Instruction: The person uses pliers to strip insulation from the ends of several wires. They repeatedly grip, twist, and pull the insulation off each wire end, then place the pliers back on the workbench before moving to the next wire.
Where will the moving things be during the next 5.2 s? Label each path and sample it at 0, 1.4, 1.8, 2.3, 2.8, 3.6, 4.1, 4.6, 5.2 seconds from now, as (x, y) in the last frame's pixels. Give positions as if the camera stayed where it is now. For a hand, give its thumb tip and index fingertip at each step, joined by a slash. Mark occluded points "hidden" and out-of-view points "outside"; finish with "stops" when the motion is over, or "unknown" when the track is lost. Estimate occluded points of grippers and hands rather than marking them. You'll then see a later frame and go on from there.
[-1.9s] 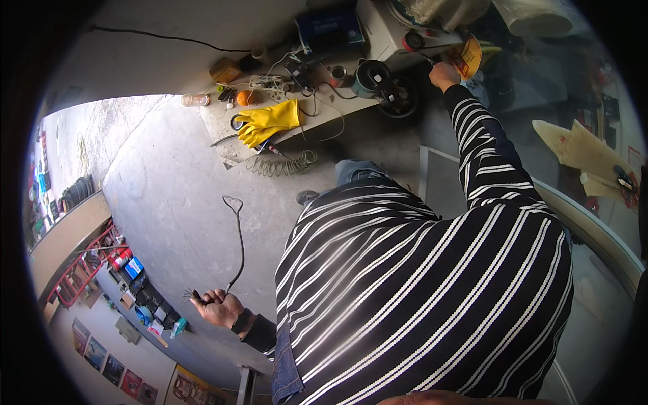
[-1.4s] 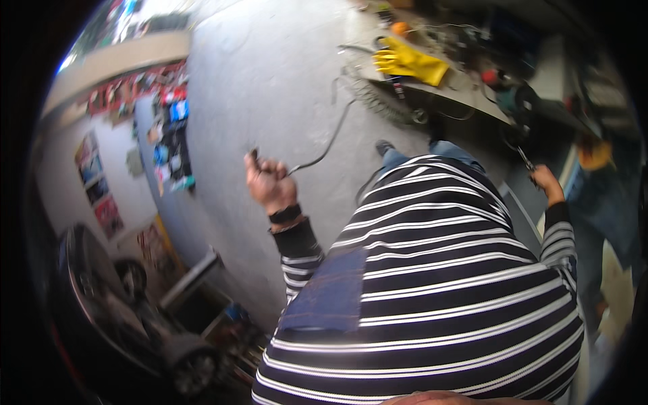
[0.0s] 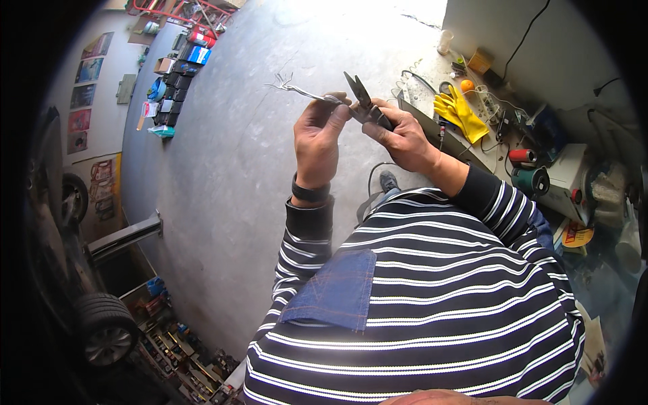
black cable with exposed wire ends: (354, 111) (351, 93) (345, 105) (332, 104) (325, 101) (303, 84) (319, 110) (330, 116) (313, 83)
dark metal pliers: (369, 107) (372, 101) (356, 101) (345, 105) (337, 105) (324, 108) (331, 106) (355, 85) (361, 88)
left hand: (340, 106)/(340, 92) (343, 76)/(331, 94) (331, 81)/(320, 102) (322, 83)/(316, 93) (324, 89)/(319, 94) (302, 85)/(295, 103) (310, 87)/(300, 89) (318, 96)/(312, 93) (331, 88)/(321, 89)
right hand: (363, 128)/(354, 121) (362, 117)/(364, 129) (354, 118)/(346, 125) (335, 116)/(336, 129) (338, 119)/(332, 129) (318, 117)/(325, 134) (327, 117)/(334, 132) (358, 109)/(352, 106) (382, 108)/(377, 95)

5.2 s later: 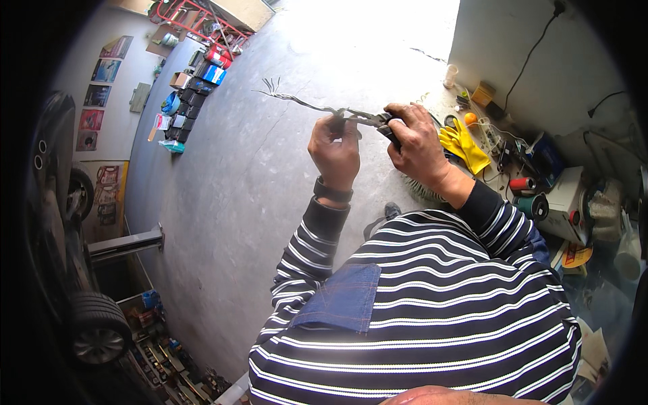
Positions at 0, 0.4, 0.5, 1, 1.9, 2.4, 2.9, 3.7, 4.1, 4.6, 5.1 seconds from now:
black cable with exposed wire ends: (336, 113) (340, 117) (339, 118) (365, 147) (360, 126) (335, 145) (331, 158) (338, 159) (332, 165) (339, 169) (350, 169)
dark metal pliers: (379, 120) (379, 122) (380, 125) (387, 136) (379, 149) (466, 155) (524, 258) (554, 258) (558, 243) (544, 254) (530, 264)
left hand: (352, 119)/(343, 119) (356, 124)/(347, 125) (359, 126)/(347, 127) (360, 136)/(349, 127) (263, 124)/(279, 134) (257, 139)/(261, 152) (261, 123)/(270, 131) (259, 123)/(272, 133) (249, 131)/(267, 140) (254, 129)/(269, 148) (273, 129)/(278, 143)
right hand: (396, 139)/(392, 128) (398, 137)/(393, 128) (400, 139)/(393, 130) (401, 147)/(392, 140) (396, 159)/(384, 157) (463, 171)/(456, 167) (517, 261)/(515, 261) (552, 267)/(552, 268) (558, 250)/(558, 252) (560, 240)/(559, 242) (533, 271)/(532, 272)

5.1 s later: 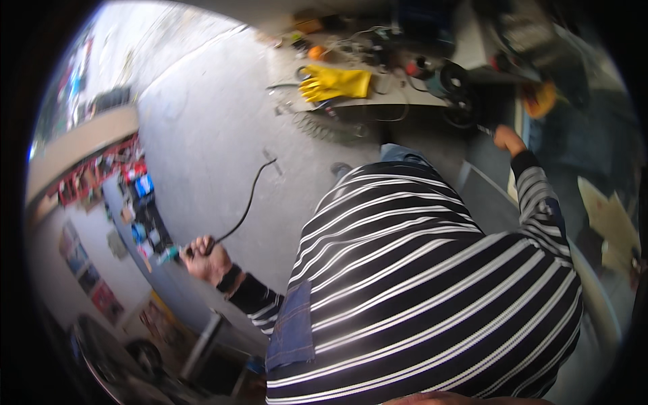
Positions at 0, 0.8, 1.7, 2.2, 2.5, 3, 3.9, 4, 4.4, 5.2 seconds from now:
black cable with exposed wire ends: (244, 215) (231, 225) (222, 238) (225, 243) (211, 247) (206, 239) (209, 238) (205, 238) (201, 232) (201, 240)
dark metal pliers: (489, 132) (242, 202) (229, 220) (234, 222) (239, 223) (226, 215) (232, 227) (233, 236) (228, 250) (300, 130)
left hand: (180, 248)/(189, 253) (191, 251)/(195, 250) (186, 257)/(188, 256) (186, 257)/(189, 257) (186, 259)/(189, 260) (179, 272)/(186, 276) (180, 270)/(188, 273) (180, 271)/(189, 276) (177, 273)/(187, 280) (181, 289)/(190, 295)
right hand: (496, 138)/(497, 138) (263, 195)/(252, 195) (240, 214)/(236, 216) (244, 218)/(240, 219) (249, 223)/(247, 224) (245, 223)/(240, 225) (248, 230)/(247, 233) (248, 242)/(245, 247) (246, 257)/(240, 262) (311, 149)/(301, 150)

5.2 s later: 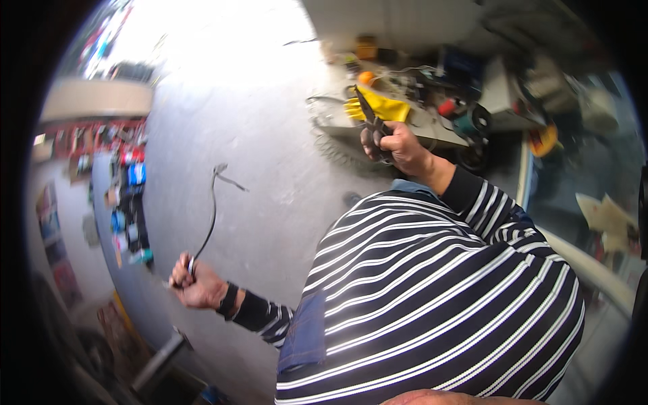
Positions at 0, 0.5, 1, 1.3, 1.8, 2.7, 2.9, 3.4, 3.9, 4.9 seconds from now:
black cable with exposed wire ends: (212, 225) (226, 210) (219, 205) (241, 206) (284, 208) (234, 235) (213, 232) (232, 271) (230, 268) (235, 268)
dark metal pliers: (374, 124) (508, 168) (531, 167) (510, 151) (360, 126) (246, 219) (235, 227) (224, 243) (221, 247) (229, 244)
left hand: (170, 278)/(179, 288) (161, 246)/(169, 257) (152, 245)/(163, 259) (168, 240)/(176, 256) (199, 235)/(217, 238) (210, 247)/(204, 237) (228, 238)/(223, 230) (198, 273)/(200, 266) (198, 268)/(200, 263) (203, 268)/(207, 263)
right hand: (380, 145)/(370, 143) (502, 175)/(502, 176) (530, 176)/(530, 177) (511, 162)/(511, 159) (375, 139)/(370, 135) (254, 234)/(254, 229) (242, 244)/(243, 237) (236, 251)/(236, 246) (234, 254)/(234, 246) (239, 253)/(242, 241)

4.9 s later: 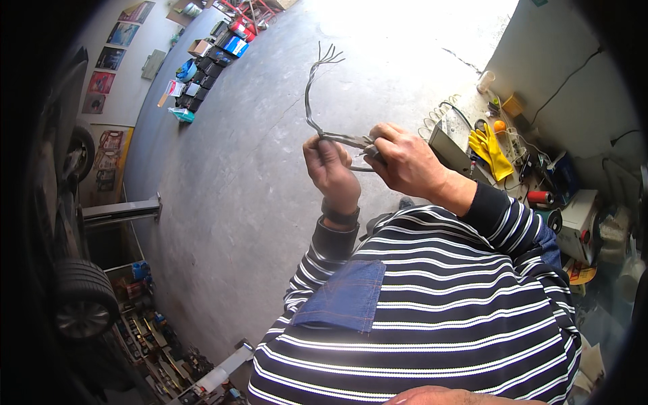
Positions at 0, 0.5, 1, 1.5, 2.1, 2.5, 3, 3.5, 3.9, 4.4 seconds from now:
black cable with exposed wire ends: (354, 168) (350, 173) (354, 178) (359, 184) (352, 185) (353, 181) (355, 184) (356, 180) (361, 167) (345, 164)
dark metal pliers: (364, 144) (360, 149) (363, 149) (365, 161) (362, 173) (362, 160) (364, 165) (361, 173) (354, 178) (354, 159)
left hand: (320, 140)/(329, 140) (312, 148)/(324, 150) (316, 150)/(326, 152) (321, 159)/(332, 160) (312, 164)/(324, 165) (314, 160)/(325, 163) (316, 162)/(327, 168) (310, 163)/(324, 168) (304, 159)/(321, 153) (302, 153)/(314, 140)
right hand: (367, 160)/(379, 152) (365, 165)/(377, 157) (368, 163)/(375, 155) (370, 176)/(376, 171) (364, 188)/(370, 185) (366, 175)/(373, 169) (367, 183)/(376, 175) (363, 187)/(372, 184) (363, 181)/(364, 206) (356, 176)/(370, 176)

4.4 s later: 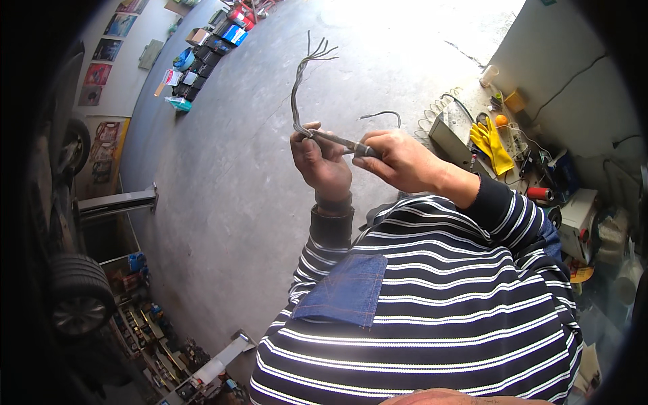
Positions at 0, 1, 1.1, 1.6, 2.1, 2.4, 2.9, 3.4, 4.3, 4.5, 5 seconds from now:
black cable with exposed wire ends: (346, 152) (292, 124) (284, 120) (320, 148) (323, 147) (320, 144) (315, 99) (315, 100) (348, 101) (353, 107) (275, 108)
dark metal pliers: (355, 147) (347, 150) (343, 146) (336, 139) (338, 124) (336, 134) (334, 125) (335, 117) (345, 96) (347, 98) (343, 101)
left hand: (302, 139)/(314, 126) (291, 137)/(311, 110) (295, 129)/(303, 106) (291, 109)/(286, 100) (299, 100)/(288, 103) (293, 110)/(287, 111) (277, 111)/(281, 110) (273, 102)/(285, 102) (303, 80)/(299, 73) (310, 74)/(297, 80) (321, 46)/(290, 79)
right hand: (357, 165)/(371, 165) (352, 156)/(364, 184) (344, 156)/(358, 181) (332, 154)/(354, 158) (341, 138)/(354, 136) (340, 145)/(349, 143) (338, 137)/(353, 136) (341, 131)/(354, 127) (355, 113)/(367, 107) (356, 114)/(369, 111) (355, 122)/(366, 118)

